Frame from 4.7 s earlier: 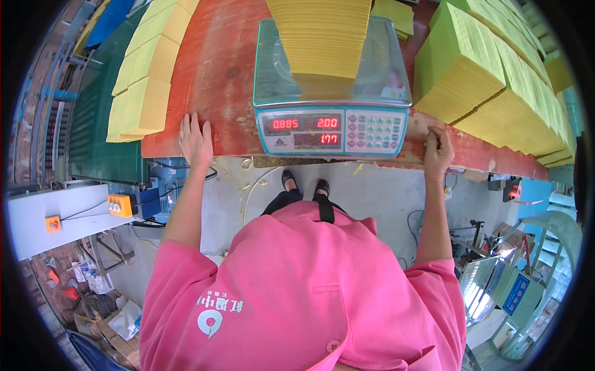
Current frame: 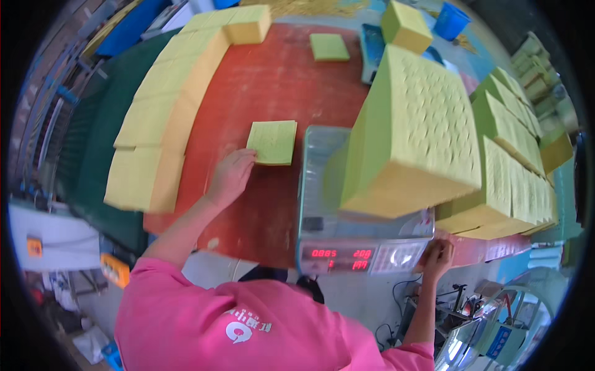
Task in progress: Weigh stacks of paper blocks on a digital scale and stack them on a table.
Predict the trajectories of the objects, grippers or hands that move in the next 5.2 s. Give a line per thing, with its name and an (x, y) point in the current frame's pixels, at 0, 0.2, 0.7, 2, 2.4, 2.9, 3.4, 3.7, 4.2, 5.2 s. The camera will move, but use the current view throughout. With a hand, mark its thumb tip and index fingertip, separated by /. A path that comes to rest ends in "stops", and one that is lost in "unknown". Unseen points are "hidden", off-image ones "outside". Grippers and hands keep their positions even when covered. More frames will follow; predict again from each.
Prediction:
tall yellow paper stack: (409, 139) (409, 139) (409, 139) (409, 139) (409, 139) (409, 139) (409, 139) (409, 139) (409, 139) (394, 142)
thin sheaf of yellow paper: (272, 142) (250, 210) (246, 255) (265, 195) (447, 74) (423, 85) (426, 93) (426, 94) hidden hidden
left hand: (255, 154)/(258, 149) (234, 237)/(234, 233) (229, 286)/(229, 281) (211, 189)/(220, 190) (424, 39)/(411, 52) (394, 63)/(379, 77) (394, 71)/(381, 85) (356, 66)/(350, 76) (226, 215)/(221, 204) (336, 61)/(351, 75)
right hand: (439, 245)/(441, 241) (443, 249)/(439, 246) (259, 265)/(255, 254) (309, 234)/(312, 218) (483, 90)/(471, 71) (459, 95)/(453, 74) (466, 110)/(463, 86) (477, 121)/(478, 98) (448, 261)/(449, 251) (436, 152)/(428, 138)

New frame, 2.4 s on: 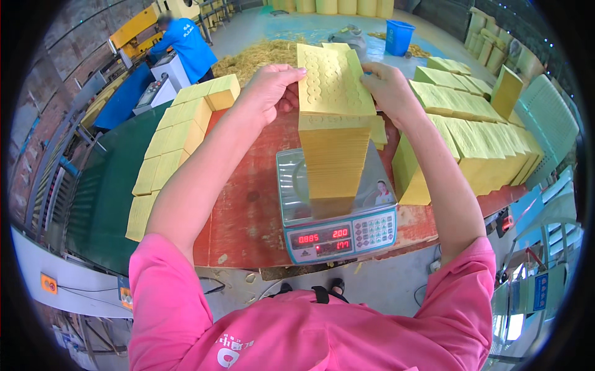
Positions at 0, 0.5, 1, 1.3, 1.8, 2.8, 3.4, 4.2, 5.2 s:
tall yellow paper stack: (334, 158) (334, 158) (334, 158) (334, 158) (334, 158) (327, 139) (325, 169) (365, 180) (491, 94)
thin sheaf of yellow paper: (333, 82) (328, 96) (331, 100) (332, 100) hidden hidden hidden hidden hidden
left hand: (306, 70)/(303, 80) (303, 90)/(297, 102) (306, 95)/(301, 106) (284, 100)/(285, 108) (230, 239)/(225, 231) (269, 101)/(286, 108) (292, 131)/(300, 141) (325, 126)/(338, 128) (493, 62)/(489, 73)
right hand: (365, 78)/(359, 71) (357, 91)/(354, 80) (363, 97)/(360, 84) (372, 99)/(372, 86) (429, 226)/(427, 218) (369, 139)/(364, 134) (365, 173)/(359, 167) (399, 227)/(384, 215) (500, 111)/(492, 117)

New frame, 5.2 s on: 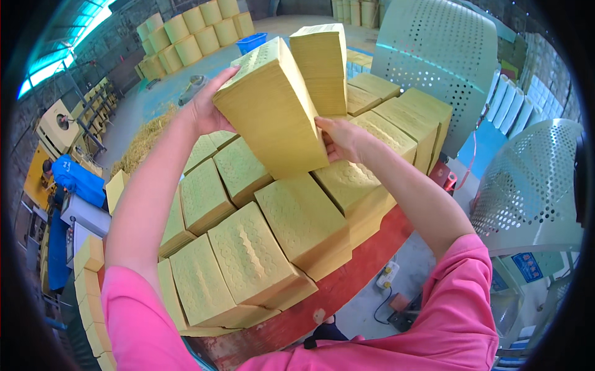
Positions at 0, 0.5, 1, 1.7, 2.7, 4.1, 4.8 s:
tall yellow paper stack: (274, 111) (289, 110) (299, 102) stops
yellow paper block: (90, 253) (90, 253) (90, 253) (90, 253) (90, 253) (98, 249) (112, 247)
yellow paper block: (74, 284) (74, 284) (74, 284) (74, 284) (74, 284) (89, 261) (96, 260)
left hand: (231, 63)/(251, 80) (252, 49)/(264, 71) (249, 46)/(250, 75) (228, 70)/(221, 84) outside (87, 243)/(83, 241) (98, 233)/(96, 225)
right hand: (312, 121)/(308, 137) (341, 132)/(339, 132) (342, 128)/(339, 117) (360, 121)/(355, 107) outside outside outside

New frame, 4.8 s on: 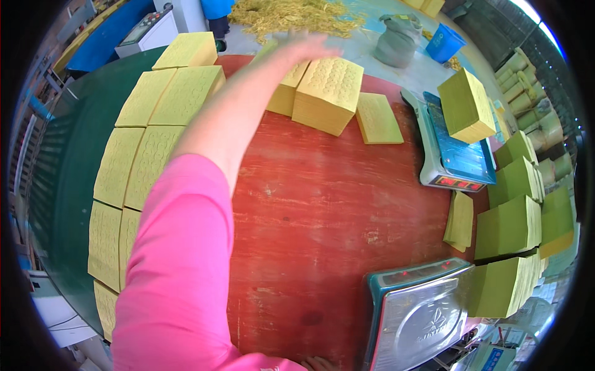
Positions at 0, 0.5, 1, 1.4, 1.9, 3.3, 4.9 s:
yellow paper block: (328, 95) (338, 171) (297, 330) outside outside (429, 337) (429, 337)
yellow paper block: (279, 82) (266, 174) outside outside outside (272, 352) hidden
left hand: (338, 59)/(320, 41) (344, 149)/(321, 123) (308, 318)/(299, 281) outside/(323, 366) outside (267, 339)/(252, 310) unknown
right hand: (314, 352)/(311, 345) (303, 366)/(302, 359) outside outside/(307, 368) outside outside (508, 333)/(498, 326)

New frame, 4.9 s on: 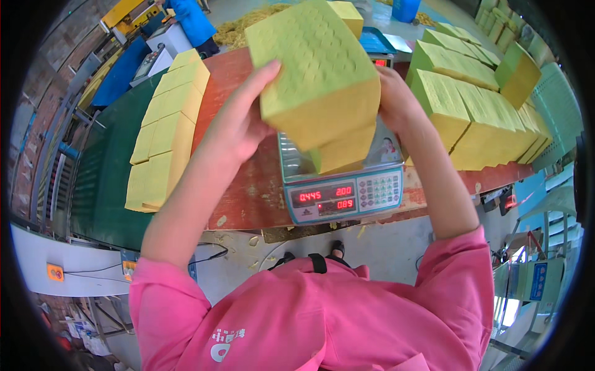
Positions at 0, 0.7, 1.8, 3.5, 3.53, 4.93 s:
yellow paper block: (314, 74) (330, 84) (323, 75) stops
left hand: (269, 67)/(285, 70) (306, 61)/(304, 75) (266, 99)/(282, 100) (234, 137)/(242, 137) (236, 127)/(244, 128) (268, 58)/(266, 59)
right hand: (355, 68)/(340, 72) (354, 79)/(345, 87) (378, 116)/(370, 107) (269, 238)/(256, 222) (260, 237)/(248, 220) (251, 222)/(251, 207)

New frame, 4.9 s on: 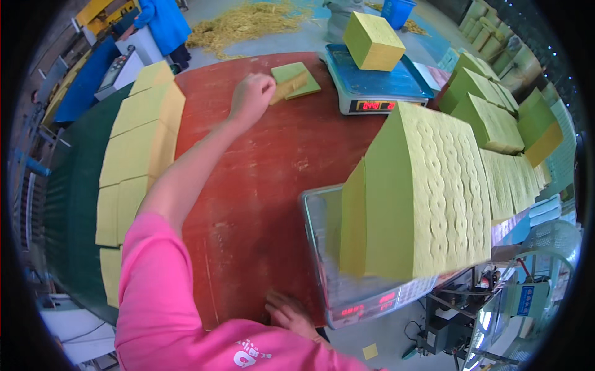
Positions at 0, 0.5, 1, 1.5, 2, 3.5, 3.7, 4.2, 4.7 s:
yellow paper block: (358, 223) (358, 223) (358, 223) (358, 223) (358, 223) (358, 223) (358, 223) (357, 253) (367, 257)
yellow paper block: (430, 190) (430, 190) (430, 190) (430, 190) (430, 190) (430, 190) (430, 190) (398, 250) (409, 264)
thin sheaf of yellow paper: (287, 87) (267, 298) (278, 332) (456, 151) (438, 153) hidden hidden hidden hidden
left hand: (273, 88)/(270, 89) (262, 326)/(261, 325) (257, 349)/(263, 333) (413, 129)/(389, 156) (404, 142)/(376, 173) (205, 291)/(211, 276) (221, 236)/(242, 214) (377, 211)/(355, 201) (389, 233)/(375, 222)
right hand: (270, 321)/(267, 304) (297, 298)/(275, 301) (318, 344)/(311, 339) (489, 192)/(487, 142) (468, 179)/(469, 143) (441, 196)/(433, 182) (427, 156)/(409, 149) (412, 218)/(389, 211) (387, 290)/(364, 283)

